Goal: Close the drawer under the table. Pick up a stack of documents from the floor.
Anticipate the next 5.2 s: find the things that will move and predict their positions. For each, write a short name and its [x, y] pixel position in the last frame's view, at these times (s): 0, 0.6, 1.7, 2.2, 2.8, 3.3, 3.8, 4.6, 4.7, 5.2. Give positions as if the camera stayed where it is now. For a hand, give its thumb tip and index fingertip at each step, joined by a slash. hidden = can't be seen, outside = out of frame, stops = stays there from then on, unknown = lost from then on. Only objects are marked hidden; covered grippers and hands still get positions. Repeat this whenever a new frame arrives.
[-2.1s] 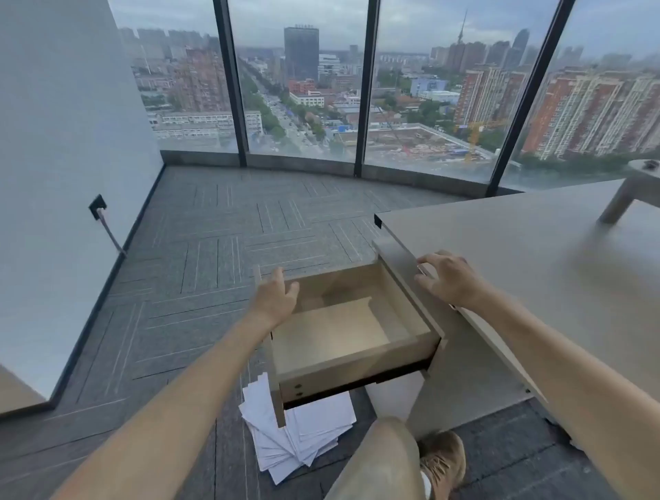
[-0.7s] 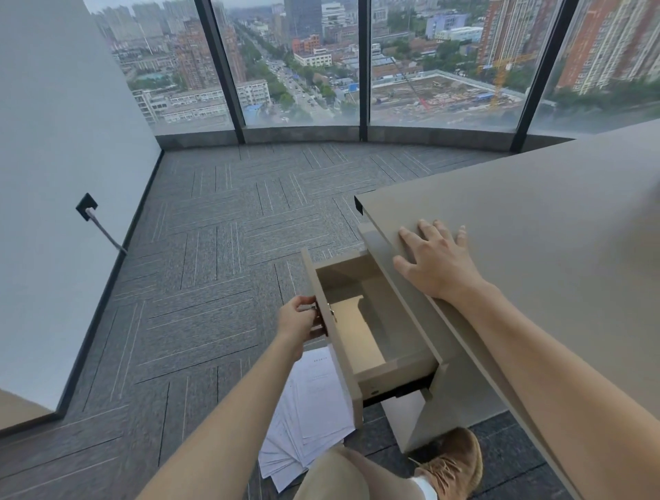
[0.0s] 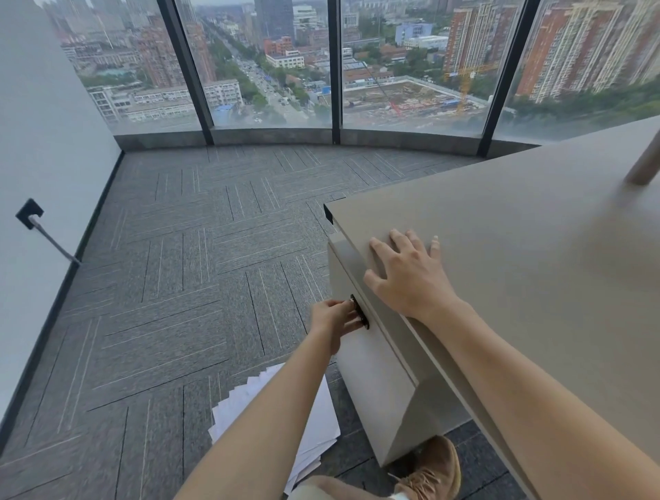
beige wooden drawer: [371, 325] [376, 327] [375, 301] stops
stack of white documents: [284, 423] [284, 423] [284, 423] [284, 423] [284, 423] [284, 423] [277, 425] [269, 431] [266, 433] [272, 431]
left hand: [357, 305]/[351, 307] [356, 302]/[357, 306] [291, 342]/[282, 348] [138, 418]/[142, 416] [156, 420]/[156, 413] [213, 427]/[209, 422] [225, 446]/[222, 450] [233, 452]/[228, 453] stops
right hand: [369, 269]/[373, 238] [369, 269]/[373, 241] [342, 304]/[352, 280] [218, 407]/[237, 347] [224, 391]/[237, 364] [269, 395]/[278, 392] [304, 403]/[315, 386] [287, 420]/[302, 399] [282, 425]/[297, 403] [300, 417]/[304, 415]

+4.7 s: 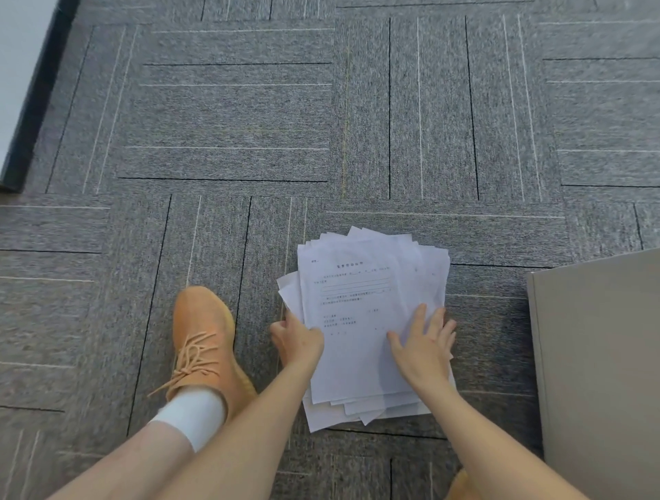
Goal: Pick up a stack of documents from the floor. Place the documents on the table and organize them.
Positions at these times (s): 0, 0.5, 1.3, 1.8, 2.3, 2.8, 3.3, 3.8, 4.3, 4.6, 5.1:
stack of white documents: [363, 325] [371, 324] [380, 333] [376, 332] [375, 320] hidden hidden hidden hidden hidden hidden
left hand: [310, 334]/[302, 326] [307, 330]/[303, 321] [342, 340]/[341, 335] [334, 340]/[316, 328] [322, 327]/[321, 302] unknown
right hand: [394, 330]/[427, 305] [426, 330]/[432, 327] [421, 337]/[434, 335] [421, 338]/[423, 336] [424, 326]/[424, 311] unknown

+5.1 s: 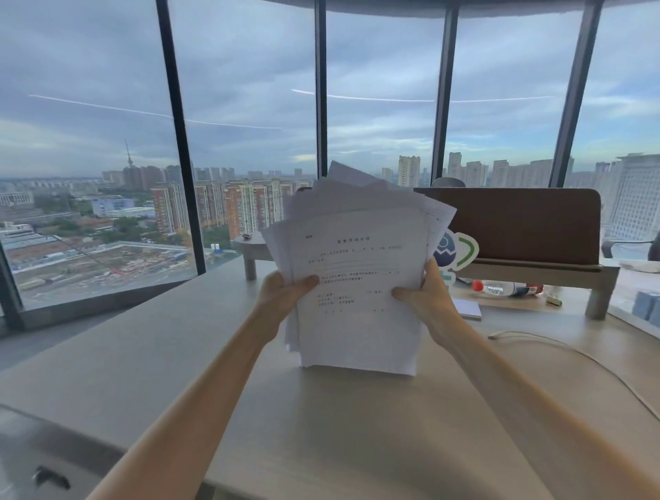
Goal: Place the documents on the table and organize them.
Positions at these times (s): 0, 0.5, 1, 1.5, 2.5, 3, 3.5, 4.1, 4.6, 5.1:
stack of white documents: [358, 278] [359, 285] [359, 289] [361, 290] [355, 288] [356, 287] [344, 287] [260, 320] [233, 314] [231, 307]
left hand: [319, 282]/[315, 273] [323, 266]/[320, 247] [319, 298]/[327, 280] [318, 287]/[323, 269] [311, 316]/[322, 296] [312, 320]/[320, 296] [299, 315]/[305, 308] [215, 318]/[223, 316] [190, 310]/[193, 306] [192, 299]/[199, 295]
right hand: [392, 294]/[407, 256] [387, 253]/[411, 224] [390, 288]/[399, 274] [394, 267]/[409, 251] [395, 303]/[396, 292] [396, 303]/[396, 294] [382, 299]/[385, 285] [301, 321]/[293, 315] [269, 311]/[262, 311] [262, 305]/[267, 295]

